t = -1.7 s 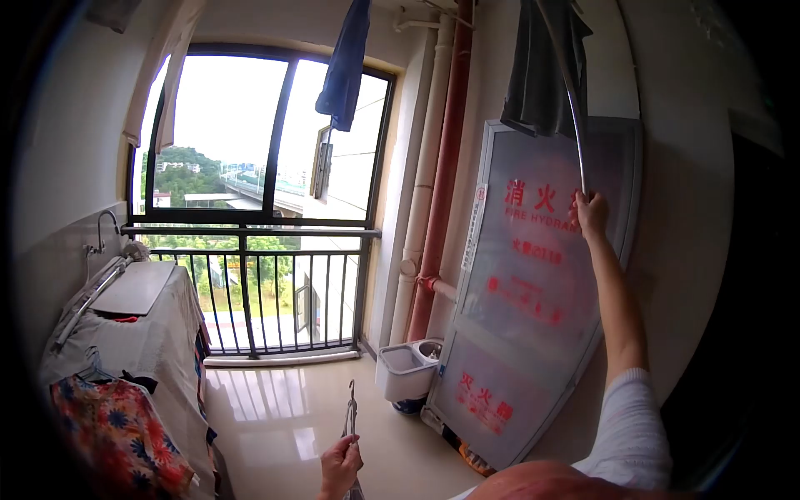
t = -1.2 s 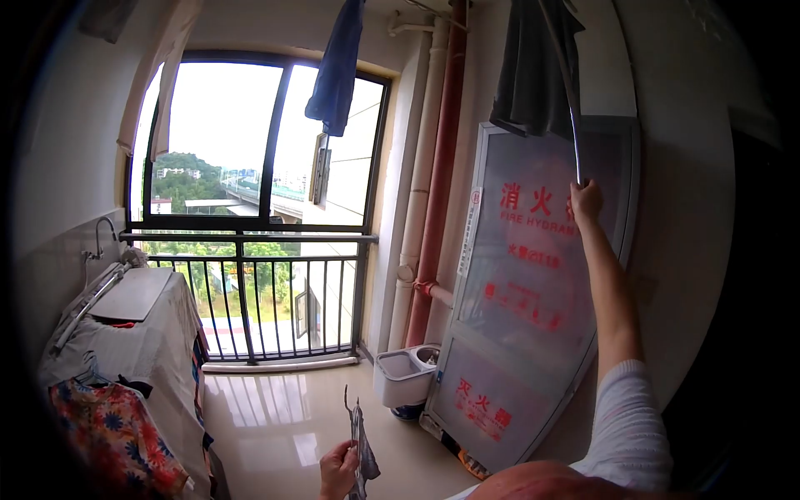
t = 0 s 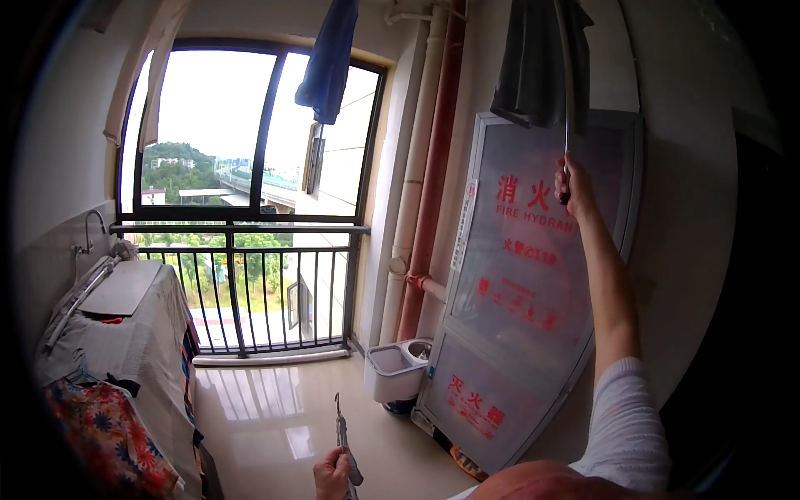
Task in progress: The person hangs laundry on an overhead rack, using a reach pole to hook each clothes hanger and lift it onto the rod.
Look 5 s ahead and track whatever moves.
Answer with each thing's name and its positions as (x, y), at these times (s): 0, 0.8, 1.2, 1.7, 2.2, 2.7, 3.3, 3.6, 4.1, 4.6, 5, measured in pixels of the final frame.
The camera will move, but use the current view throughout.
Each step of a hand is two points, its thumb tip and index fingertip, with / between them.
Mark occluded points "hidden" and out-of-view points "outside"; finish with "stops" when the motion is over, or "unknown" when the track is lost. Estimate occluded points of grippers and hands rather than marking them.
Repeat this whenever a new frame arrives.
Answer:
metal reach pole: (569, 90) (575, 102) (599, 140) (664, 242) (701, 426) outside hidden hidden hidden hidden hidden
dark gray shorts on hanger: (540, 62) (548, 76) (568, 97) (626, 160) (722, 345) hidden hidden hidden hidden hidden hidden
gray tank top on hanger: (349, 460) (346, 476) (332, 498) outside hidden hidden hidden hidden hidden hidden hidden
left hand: (344, 456)/(347, 449) (342, 460)/(346, 455) (327, 481)/(330, 476) outside outside unknown
right hand: (569, 153)/(560, 164) (573, 136)/(565, 148) (598, 196)/(588, 211) (638, 356)/(618, 365) (682, 470)/(659, 471) unknown

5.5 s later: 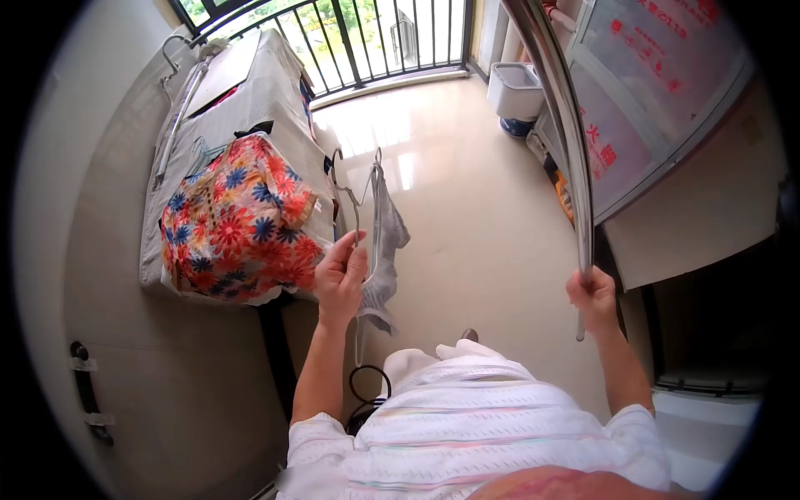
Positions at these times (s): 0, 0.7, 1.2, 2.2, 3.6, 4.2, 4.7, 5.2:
metal reach pole: (569, 125) (598, 169) (592, 160) (601, 148) (717, 70) hidden hidden hidden
gray tank top on hanger: (381, 250) (547, 121) (573, 95) (593, 85) outside hidden hidden hidden
left hand: (363, 249)/(365, 232) (536, 41)/(538, 42) (577, 21)/(578, 24) (604, 21)/(604, 25) (734, 60)/(728, 52) (698, 99)/(704, 85) (596, 82)/(599, 80) (573, 91)/(576, 89)
right hand: (567, 282)/(574, 290) (592, 312)/(599, 329) (589, 293)/(597, 309) (595, 272)/(601, 288) (630, 243)/(628, 254) (741, 106)/(732, 113) unknown

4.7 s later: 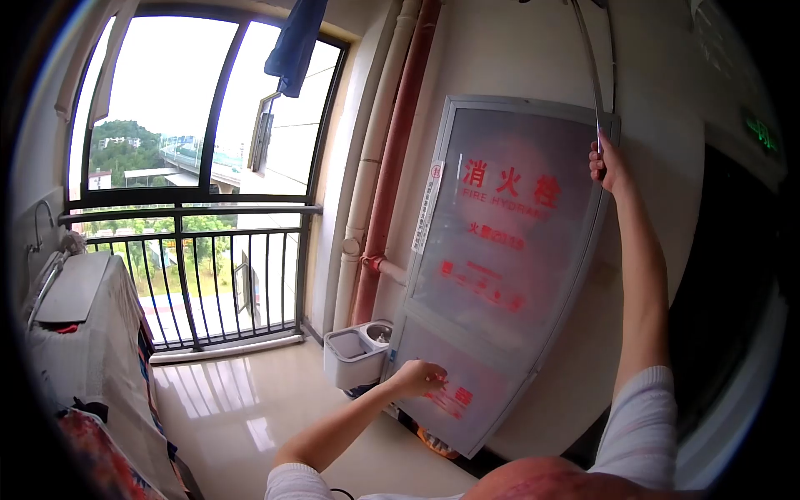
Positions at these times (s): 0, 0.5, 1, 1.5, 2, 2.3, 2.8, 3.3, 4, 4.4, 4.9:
metal reach pole: (594, 75) (582, 93) (565, 134) (506, 255) (414, 287) (367, 267) (346, 239) (306, 209) (303, 202) (303, 200) (309, 189)
gray tank top on hanger: (560, 39) (539, 23) hidden hidden hidden hidden hidden hidden hidden hidden hidden
left hand: (442, 384)/(444, 374) (417, 394)/(419, 387) (392, 408)/(395, 403) (342, 413)/(344, 413) (289, 364)/(289, 367) (251, 335)/(252, 339) (244, 273)/(244, 275) (216, 214)/(217, 211) (220, 204)/(217, 205) stops
right hand: (601, 127)/(596, 147) (586, 143)/(582, 162) (565, 201)/(562, 218) (482, 290)/(485, 304) (388, 302)/(390, 310) (348, 282)/(348, 290) (328, 254)/(327, 259) (297, 215)/(297, 216) (297, 205)/(297, 205) stops

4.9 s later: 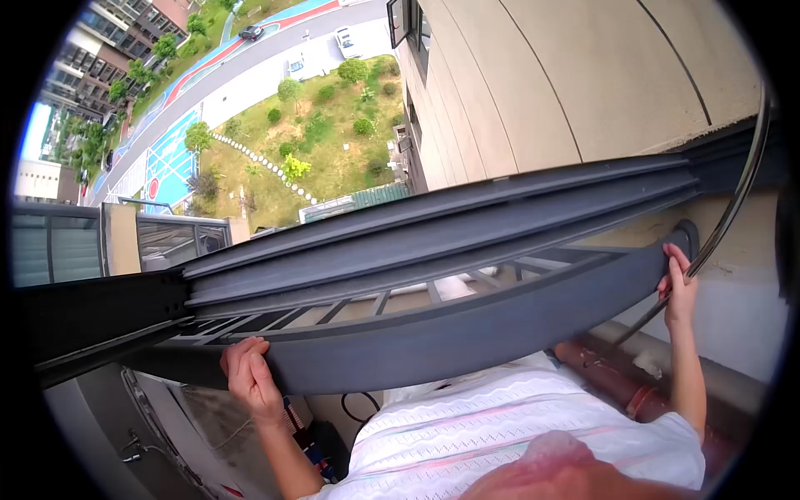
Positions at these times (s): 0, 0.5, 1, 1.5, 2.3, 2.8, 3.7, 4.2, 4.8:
metal reach pole: (725, 222) (718, 216) (639, 336) (574, 422) (469, 488) outside outside outside outside
left hand: (257, 355)/(265, 350) (255, 349)/(263, 346) (270, 361)/(257, 330) (327, 453)/(331, 457) (338, 495)/(337, 496) outside outside outside outside
right hand: (674, 258)/(671, 246) (672, 262)/(669, 246) (673, 293)/(673, 276) (539, 414)/(537, 406) (437, 482)/(433, 478) outside outside outside outside

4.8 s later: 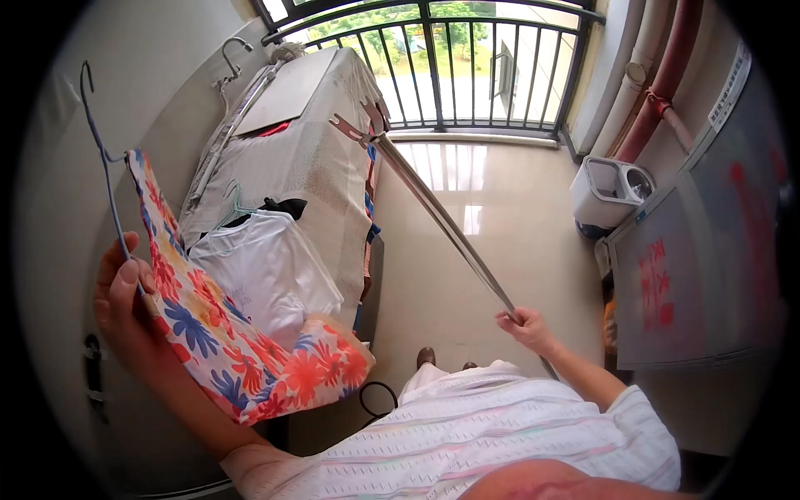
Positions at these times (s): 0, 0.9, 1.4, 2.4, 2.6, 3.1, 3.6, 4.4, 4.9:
metal reach pole: (456, 237) (490, 165) (509, 170) (498, 176) (502, 175) (511, 190) (548, 158) (689, 92) outside
floral blouse on hanger: (238, 337) (406, 178) (421, 195) (405, 197) (424, 192) (435, 185) (448, 167) (614, 47) outside
left hand: (125, 265)/(132, 238) (343, 43)/(367, 33) (377, 53)/(404, 42) (356, 69)/(385, 55) (379, 67)/(385, 59) unknown
right hand: (501, 320)/(515, 328) (518, 291)/(516, 300) (521, 283)/(514, 293) (505, 300)/(498, 312) (509, 295)/(501, 309) (514, 303)/(506, 317) (540, 276)/(530, 289) (659, 156)/(637, 173) (539, 50)/outside

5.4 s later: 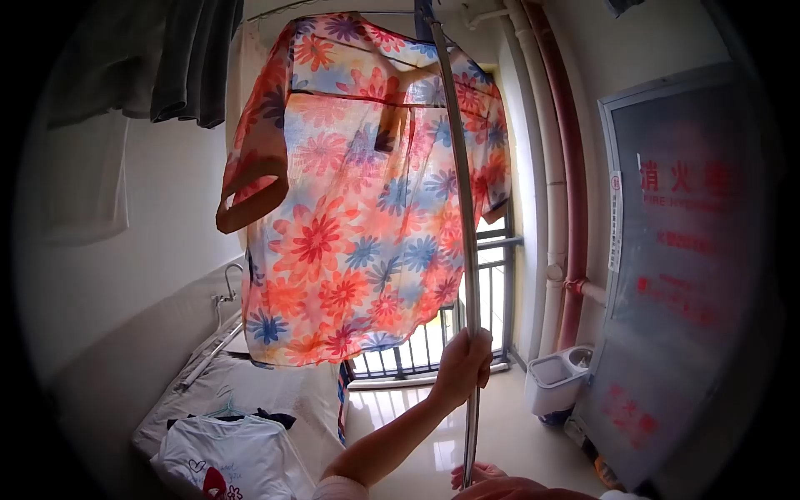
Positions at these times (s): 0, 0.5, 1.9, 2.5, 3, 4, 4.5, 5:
metal reach pole: (469, 237) (535, 252) (657, 245) (649, 85) (622, 45) (662, 206) (559, 363) (451, 396)
floral blouse on hanger: (362, 194) (485, 200) (612, 104) (598, 19) outside (617, 46) hidden hidden
left hand: (486, 333)/(489, 346) (551, 327)/(549, 337) (526, 402)/(533, 385) (490, 439)/(495, 433) (480, 451)/(483, 448) (444, 457)/(446, 455) (310, 425)/(310, 424) (242, 408)/(242, 409)
right hand: (458, 470)/(455, 465) (507, 473)/(508, 472) (639, 315)/(637, 331) (656, 136)/(661, 159) (634, 94)/(645, 114) (650, 285)/(652, 295) (561, 414)/(567, 422) (478, 460)/(485, 465)

